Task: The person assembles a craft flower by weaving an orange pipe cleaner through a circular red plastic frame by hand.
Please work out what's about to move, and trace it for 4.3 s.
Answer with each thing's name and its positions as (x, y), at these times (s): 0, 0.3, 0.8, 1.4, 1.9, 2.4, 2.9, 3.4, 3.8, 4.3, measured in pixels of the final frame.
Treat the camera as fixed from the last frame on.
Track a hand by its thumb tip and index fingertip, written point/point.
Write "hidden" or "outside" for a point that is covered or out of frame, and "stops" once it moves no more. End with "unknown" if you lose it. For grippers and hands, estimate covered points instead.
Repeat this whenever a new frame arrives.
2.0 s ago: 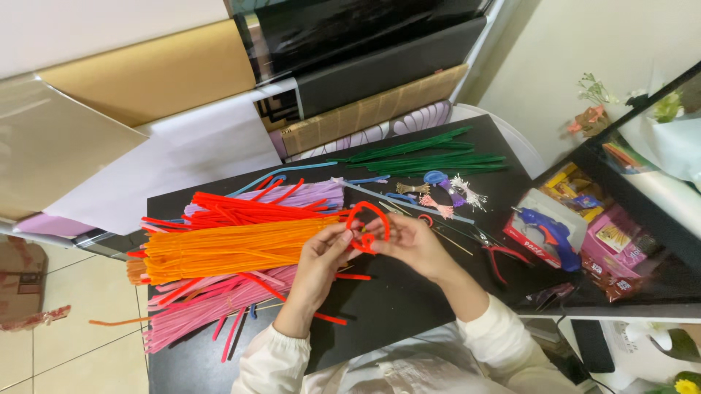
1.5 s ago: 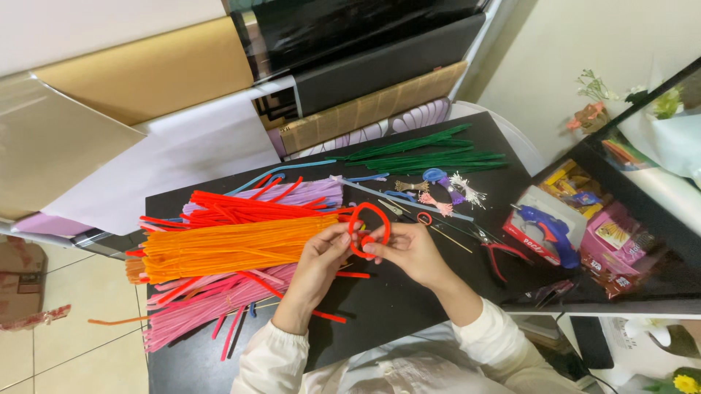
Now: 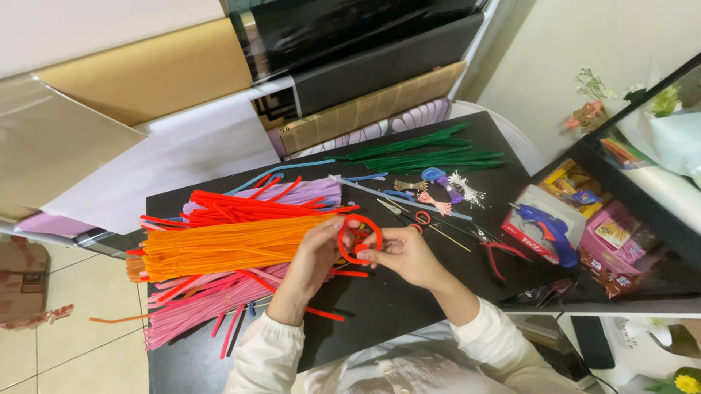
red pipe cleaner loop frame: (359, 240) (356, 241) (358, 241) (364, 224) (229, 235) (147, 358) (265, 256) (314, 227) (311, 222) (328, 213)
long red pipe cleaner: (343, 273) (343, 273) (343, 273) (343, 273) (343, 273) (347, 272) (381, 287) (347, 273) (445, 199) (377, 254)
left hand: (339, 220)/(354, 223) (336, 222)/(348, 228) (326, 213)/(353, 227) (353, 247)/(348, 215) (249, 249)/(255, 252) (175, 352)/(157, 340) (278, 275)/(283, 276) (326, 249)/(328, 247) (321, 245)/(321, 249) (333, 237)/(330, 237)
right hand: (360, 257)/(360, 247) (357, 259)/(358, 248) (359, 259)/(358, 248) (366, 253)/(367, 228) (356, 244)/(354, 243) (364, 280)/(362, 281) (460, 238)/(458, 217) (351, 276)/(348, 281) (461, 246)/(447, 248) (415, 271)/(408, 269)

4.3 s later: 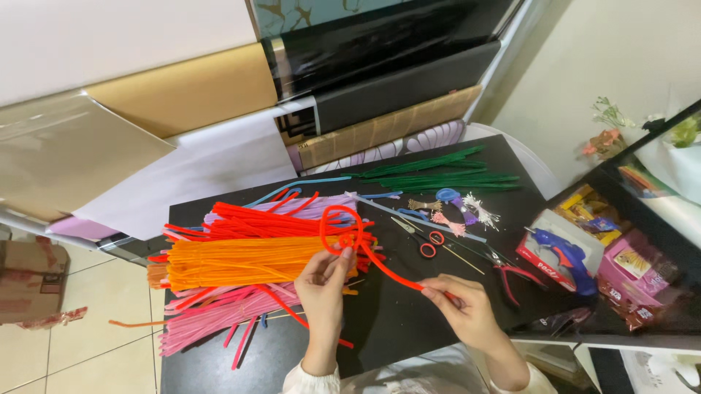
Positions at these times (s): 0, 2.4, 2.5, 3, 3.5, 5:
red pipe cleaner loop frame: (342, 230) (379, 238) (383, 244) (400, 243) (395, 239) (386, 238)
long red pipe cleaner: (389, 273) (421, 285) (406, 275) (416, 288) (407, 287) (406, 281)
left hand: (347, 255)/(343, 253) (386, 253)/(385, 250) (389, 257)/(391, 250) (399, 267)/(399, 258) (388, 265)/(387, 263) (382, 265)/(379, 266)
right hand: (426, 292)/(419, 289) (502, 382)/(466, 386) (430, 306)/(417, 301) (401, 248)/(399, 241) (397, 236)/(400, 226) (390, 232)/(392, 227)

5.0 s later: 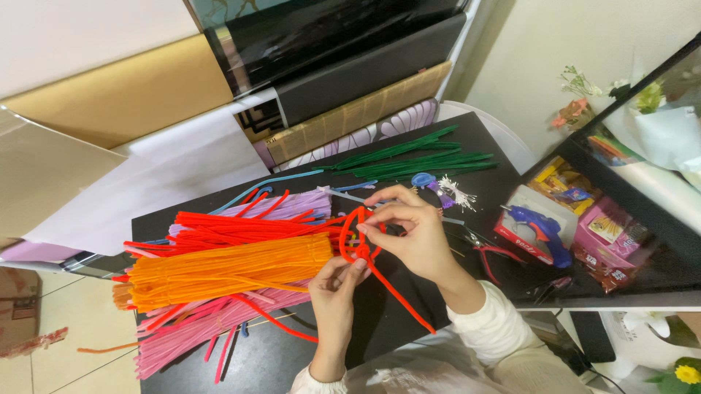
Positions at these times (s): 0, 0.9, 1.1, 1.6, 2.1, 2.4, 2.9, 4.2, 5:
red pipe cleaner loop frame: (360, 235) (365, 238) (365, 238) (361, 244) (355, 245) (351, 243) (346, 247) (343, 243) (340, 243)
long red pipe cleaner: (383, 280) (386, 284) (387, 283) (380, 288) (375, 290) (374, 289) (368, 293) (362, 295) (358, 298)
left hand: (359, 263)/(356, 264) (362, 264)/(359, 264) (358, 258)/(352, 237) (357, 236)/(347, 220) (352, 234)/(344, 222) (351, 232)/(343, 223) (347, 232)/(339, 228) (348, 231)/(332, 222) (346, 229)/(337, 214)
right hand: (362, 230)/(363, 225) (362, 220)/(361, 218) (359, 222)/(359, 222) (357, 224)/(353, 226) (353, 225)/(350, 220) (356, 218)/(350, 212) (354, 228)/(345, 229) (350, 224)/(353, 226) (343, 211)/(342, 210)

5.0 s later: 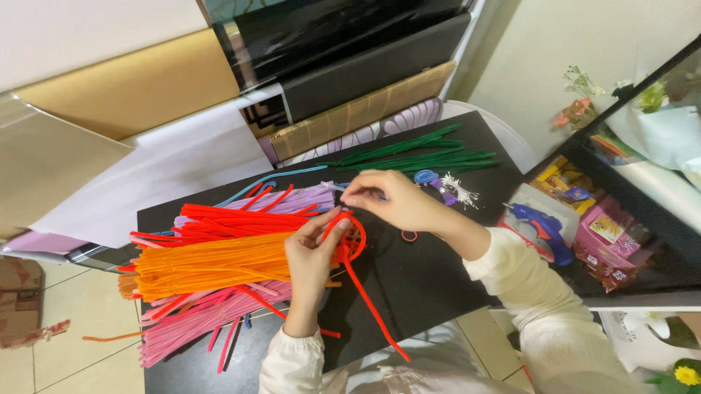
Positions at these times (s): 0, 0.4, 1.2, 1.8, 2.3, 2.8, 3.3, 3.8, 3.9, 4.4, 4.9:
red pipe cleaner loop frame: (344, 236) (339, 236) (345, 241) (337, 238) (340, 215) (332, 225) (335, 221) (336, 217) (339, 219) (340, 215) (340, 212)
long red pipe cleaner: (361, 291) (361, 286) (373, 286) (358, 284) (367, 251) (361, 257) (364, 255) (354, 245) (363, 251) (378, 259) (375, 266)
left hand: (350, 223)/(342, 208) (340, 217)/(331, 204) (348, 225)/(341, 211) (333, 219)/(328, 212) (322, 220)/(325, 207) (321, 213)/(328, 208) (313, 216)/(327, 205) (351, 228)/(340, 213) (353, 230)/(343, 215) (351, 229)/(339, 211) (336, 223)/(339, 211)
right hand: (348, 204)/(347, 203) (357, 215)/(351, 209) (350, 232)/(348, 219) (360, 266)/(363, 254) (354, 246)/(351, 244) (348, 250)/(346, 253) (351, 247)/(348, 250) (351, 238)/(350, 232) (354, 226)/(351, 216) (388, 200)/(386, 197) (376, 241)/(367, 229)

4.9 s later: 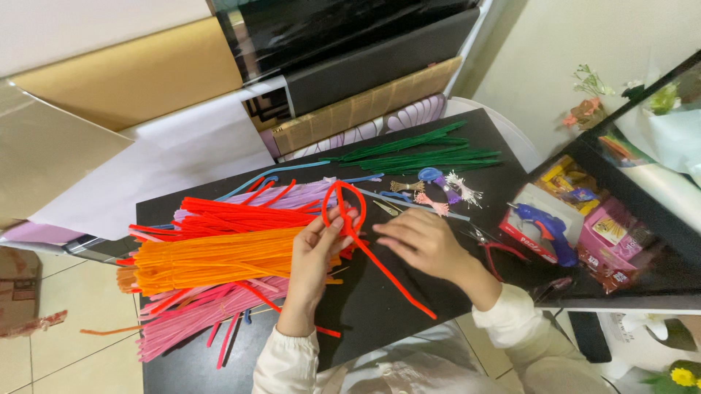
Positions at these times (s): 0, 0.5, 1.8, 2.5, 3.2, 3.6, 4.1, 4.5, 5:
red pipe cleaner loop frame: (344, 208) (347, 202) (353, 214) (341, 209) (343, 213) (337, 219) (343, 220) (353, 224) (370, 226)
long red pipe cleaner: (379, 264) (402, 256) (341, 134) (312, 147) (300, 152) (287, 160) (282, 169) (333, 162) (396, 156)
left hand: (340, 220)/(342, 207) (347, 220)/(347, 206) (361, 221)/(354, 213) (346, 219)/(346, 209) (352, 220)/(342, 211) (342, 217)/(340, 209) (353, 219)/(349, 208) (358, 227)/(352, 206) (380, 238)/(373, 210)
right hand: (380, 239)/(372, 226) (360, 238)/(354, 228) (350, 207)/(353, 203) (349, 234)/(354, 229) (351, 230)/(354, 227) (375, 225)/(372, 228) (357, 232)/(359, 228) (401, 204)/(404, 193) (373, 216)/(379, 212)

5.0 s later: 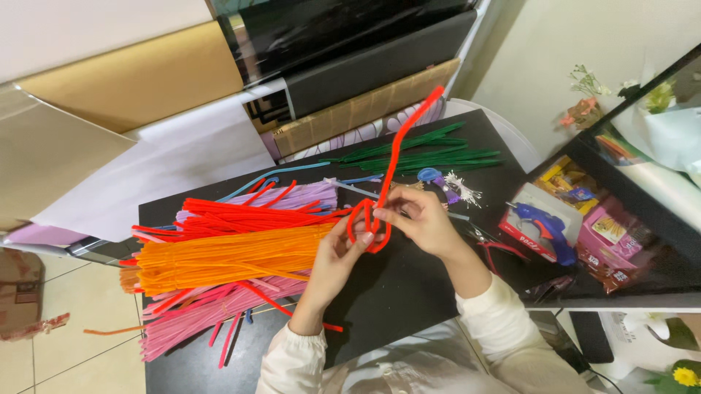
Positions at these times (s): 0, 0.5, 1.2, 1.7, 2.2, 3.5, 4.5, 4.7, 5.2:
red pipe cleaner loop frame: (369, 225) (368, 227) (365, 232) (364, 233) (360, 239) (353, 238) (351, 238) (351, 237) (343, 237)
long red pipe cleaner: (394, 156) (377, 150) (368, 153) (372, 155) (368, 159) (338, 209) (358, 233) (357, 233) (348, 236)
left hand: (379, 237)/(373, 210) (379, 235)/(371, 219) (374, 233)/(370, 225) (371, 230)/(363, 216) (367, 227)/(361, 216) (361, 230)/(360, 229) (354, 227)/(355, 222) (354, 225)/(352, 223) (341, 221)/(340, 217)
right hand: (373, 216)/(378, 211) (366, 215)/(373, 207) (364, 213)/(367, 202) (364, 213)/(365, 202) (359, 213)/(360, 206) (367, 232)/(352, 224) (360, 224)/(357, 226) (359, 224)/(357, 227) (353, 234)/(344, 235)

